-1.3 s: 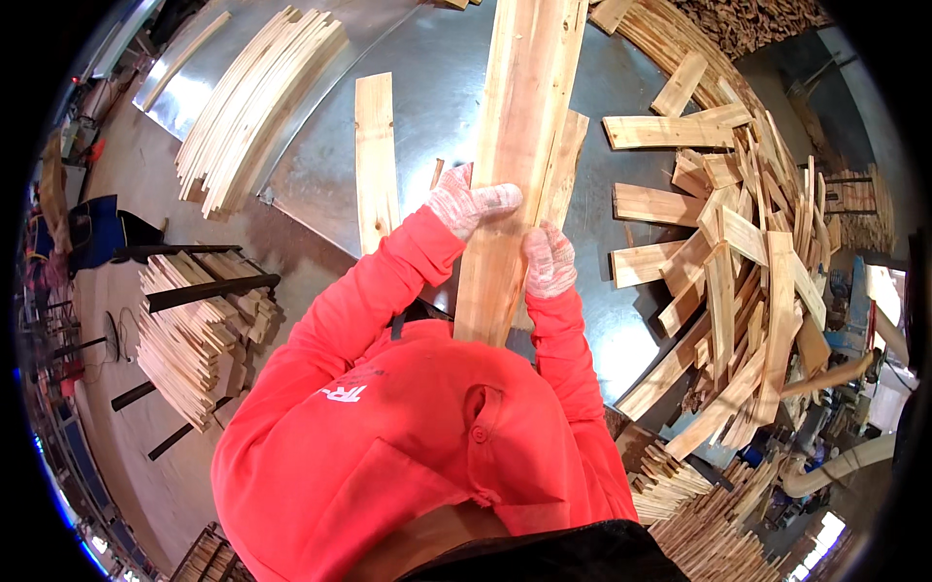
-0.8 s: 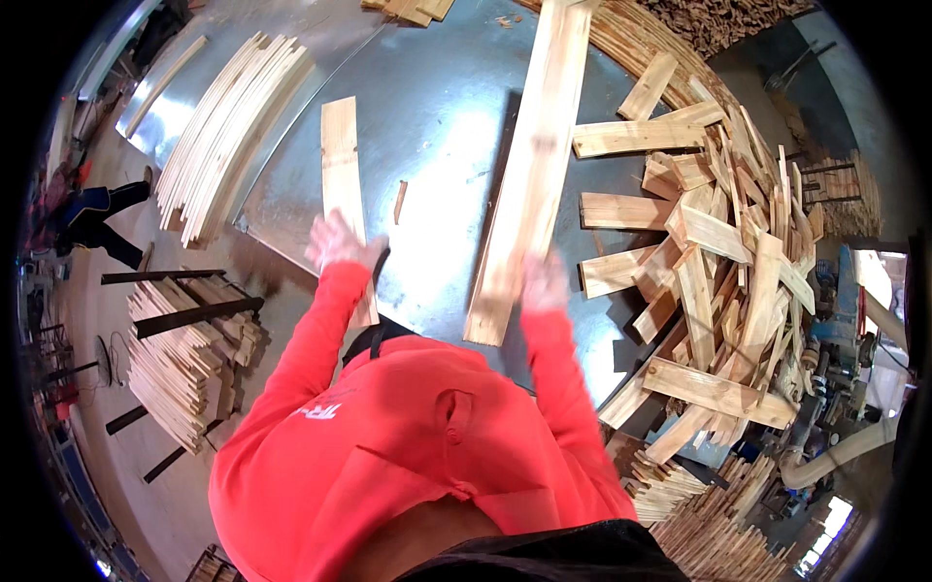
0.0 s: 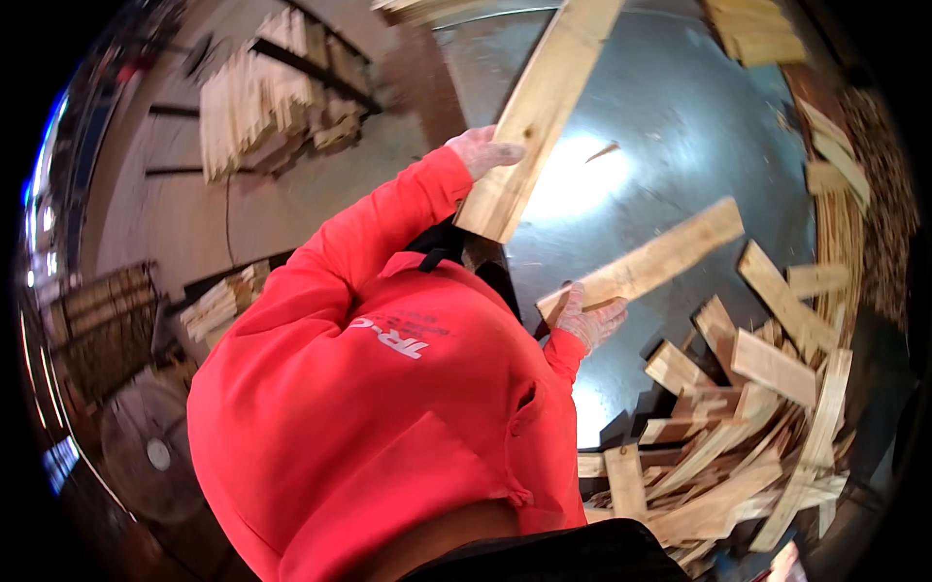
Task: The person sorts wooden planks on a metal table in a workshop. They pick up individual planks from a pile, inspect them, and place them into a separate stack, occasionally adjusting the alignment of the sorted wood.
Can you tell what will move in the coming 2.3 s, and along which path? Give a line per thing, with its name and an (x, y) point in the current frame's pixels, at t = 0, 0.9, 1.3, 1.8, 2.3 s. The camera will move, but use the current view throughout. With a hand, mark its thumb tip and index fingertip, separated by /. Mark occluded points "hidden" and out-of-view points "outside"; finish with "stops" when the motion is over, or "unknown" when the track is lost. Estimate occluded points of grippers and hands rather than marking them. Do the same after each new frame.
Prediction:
tan wooden plank with knots: (648, 263) (601, 184) (598, 227) (606, 302) (654, 375)
left hand: (522, 151)/(526, 141) (303, 64)/(307, 73) (350, 156)/(346, 159) (640, 251)/(640, 251) (679, 329)/(679, 334)
right hand: (576, 286)/(627, 303) (541, 206)/(585, 250) (504, 249)/(562, 292) (498, 364)/(540, 369) (525, 407)/(544, 401)

